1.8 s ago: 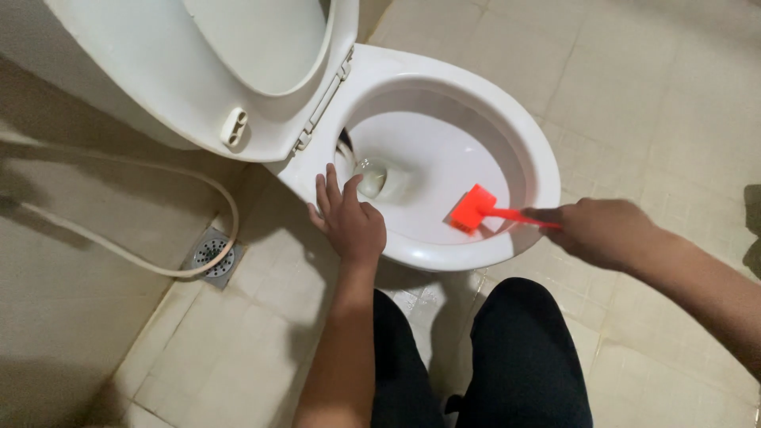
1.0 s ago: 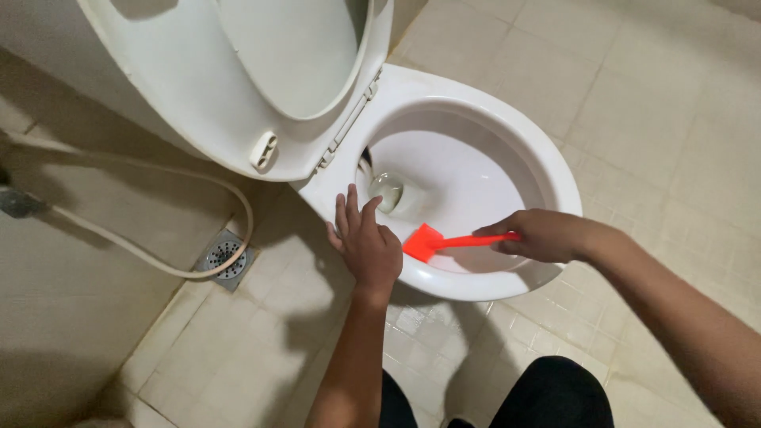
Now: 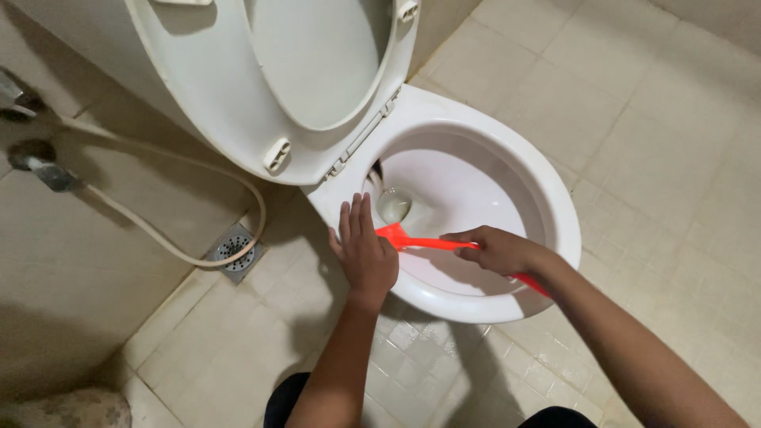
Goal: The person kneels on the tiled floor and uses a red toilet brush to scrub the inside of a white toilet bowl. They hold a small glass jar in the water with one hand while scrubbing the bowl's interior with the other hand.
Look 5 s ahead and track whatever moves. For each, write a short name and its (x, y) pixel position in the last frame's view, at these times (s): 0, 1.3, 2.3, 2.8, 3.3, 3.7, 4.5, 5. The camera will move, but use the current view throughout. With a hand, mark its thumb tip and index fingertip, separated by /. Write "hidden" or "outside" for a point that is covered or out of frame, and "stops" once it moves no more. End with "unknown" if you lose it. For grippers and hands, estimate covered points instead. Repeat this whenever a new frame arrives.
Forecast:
red toilet brush: (428, 243) (456, 190) (512, 214) (420, 177) (419, 243) (470, 278) (494, 287) (539, 277)
left hand: (379, 238)/(365, 195) (375, 243)/(368, 206) (373, 246)/(370, 210) (373, 245)/(372, 211) (376, 242)/(372, 206) (373, 242)/(373, 206) stops
right hand: (460, 255)/(443, 241) (492, 226)/(464, 197) (541, 252)/(518, 217) (453, 209)/(430, 179) (453, 266)/(431, 242) (509, 295)/(486, 273) (535, 310)/(518, 288) (581, 306)/(557, 278)

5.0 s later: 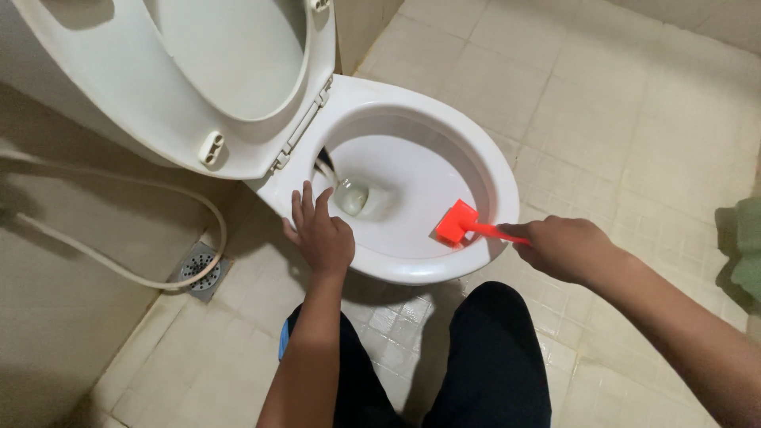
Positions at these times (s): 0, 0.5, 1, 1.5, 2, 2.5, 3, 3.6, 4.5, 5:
red toilet brush: (485, 229) (441, 170) (390, 155) (368, 178) (381, 211) (399, 223) (395, 222) (409, 217) (469, 167) (440, 203)
left hand: (331, 222)/(330, 190) (330, 224)/(330, 195) (338, 221)/(334, 193) (336, 218)/(327, 186) (352, 219)/(344, 182) (358, 224)/(356, 193) (360, 217)/(358, 192) (359, 212)/(358, 191) (356, 217)/(358, 198) (353, 214)/(354, 197)
right hand: (523, 246)/(501, 227) (466, 192)/(451, 176) (425, 185)/(398, 158) (380, 190)/(374, 171) (395, 222)/(379, 206) (415, 230)/(398, 216) (421, 237)/(410, 225) (439, 249)/(428, 223) (495, 201)/(482, 177) (466, 234)/(451, 210)

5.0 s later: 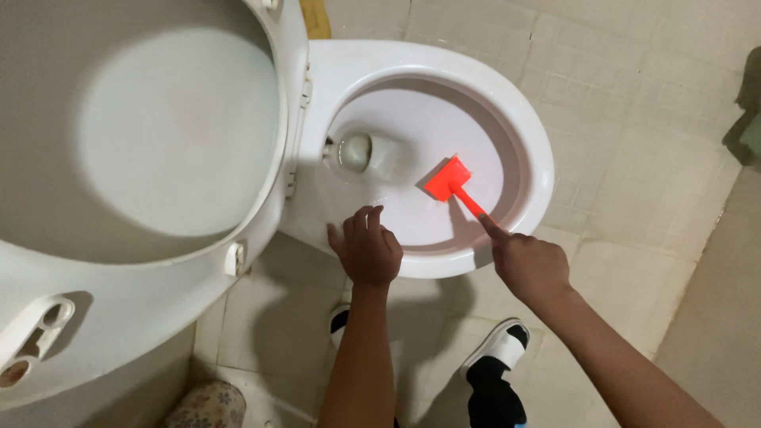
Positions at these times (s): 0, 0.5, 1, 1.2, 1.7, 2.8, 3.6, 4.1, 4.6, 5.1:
red toilet brush: (470, 203) (427, 162) (427, 142) (439, 150) (413, 178) (410, 177) (474, 207) (430, 232) (430, 221) (403, 213)
left hand: (383, 226)/(379, 205) (385, 225)/(382, 207) (387, 223)/(382, 208) (385, 221)/(380, 207) (386, 222)/(383, 210) (386, 220)/(383, 210) (402, 227)/(392, 210) (407, 240)/(393, 194) (401, 224)/(381, 180) (384, 219)/(379, 176)
right hand: (499, 245)/(481, 210) (460, 196)/(438, 172) (462, 178)/(438, 155) (473, 190)/(451, 161) (430, 192)/(423, 174) (428, 192)/(421, 173) (495, 253)/(487, 216) (452, 253)/(440, 230) (459, 242)/(445, 219) (427, 228)/(415, 208)

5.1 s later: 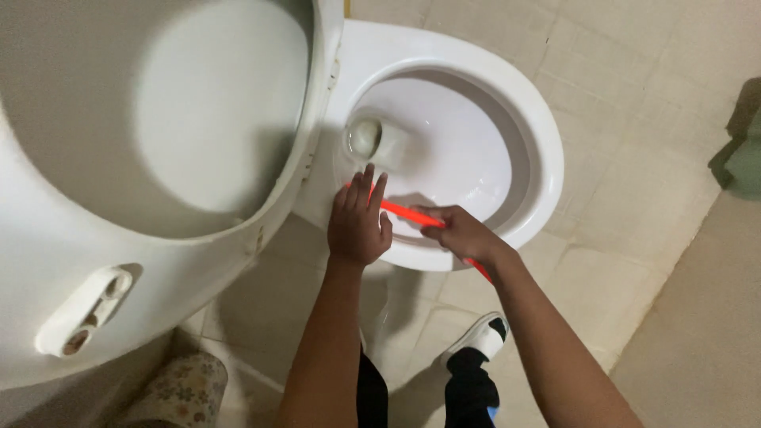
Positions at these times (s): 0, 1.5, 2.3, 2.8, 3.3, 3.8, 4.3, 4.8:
red toilet brush: (401, 212) (488, 167) (511, 164) (517, 169) (432, 225) (488, 159) (427, 195) (415, 207)
right hand: (422, 229)/(412, 207) (509, 207)/(501, 177) (531, 206)/(526, 177) (527, 213)/(527, 184) (446, 260)/(442, 232) (507, 196)/(500, 169) (442, 221)/(434, 198) (433, 225)/(430, 210)

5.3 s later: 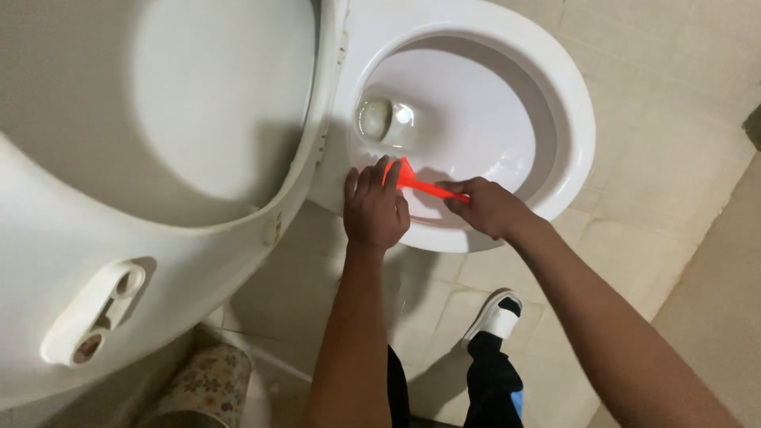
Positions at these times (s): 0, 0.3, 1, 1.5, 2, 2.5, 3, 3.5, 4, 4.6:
red toilet brush: (430, 189) (437, 201) (440, 206) (446, 199) (439, 166) (462, 170) (486, 177) (439, 160) (436, 180) (452, 135)
right hand: (451, 207)/(439, 190) (462, 215)/(452, 197) (465, 222)/(452, 204) (468, 217)/(462, 198) (461, 190)/(450, 166) (507, 202)/(477, 172) (525, 208)/(504, 181) (465, 186)/(450, 163) (454, 199)/(448, 181) (471, 154)/(461, 136)

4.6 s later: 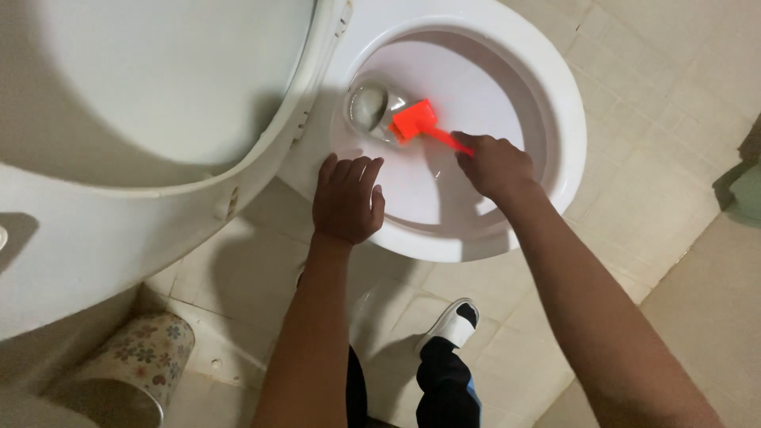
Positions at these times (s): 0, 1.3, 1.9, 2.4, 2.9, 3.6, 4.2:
red toilet brush: (442, 137) (524, 196) (409, 218) (404, 211) (390, 134) (460, 110) (459, 202)
left hand: (377, 189)/(378, 159) (390, 202)/(377, 164) (383, 229)/(367, 161) (381, 232)/(364, 160) (380, 233)/(362, 160) (382, 233)/(363, 158) (387, 229)/(369, 159)
right hand: (459, 159)/(452, 139) (533, 236)/(528, 203) (426, 239)/(422, 219) (423, 237)/(415, 212) (394, 166)/(395, 141) (476, 164)/(467, 132) (470, 245)/(470, 211)

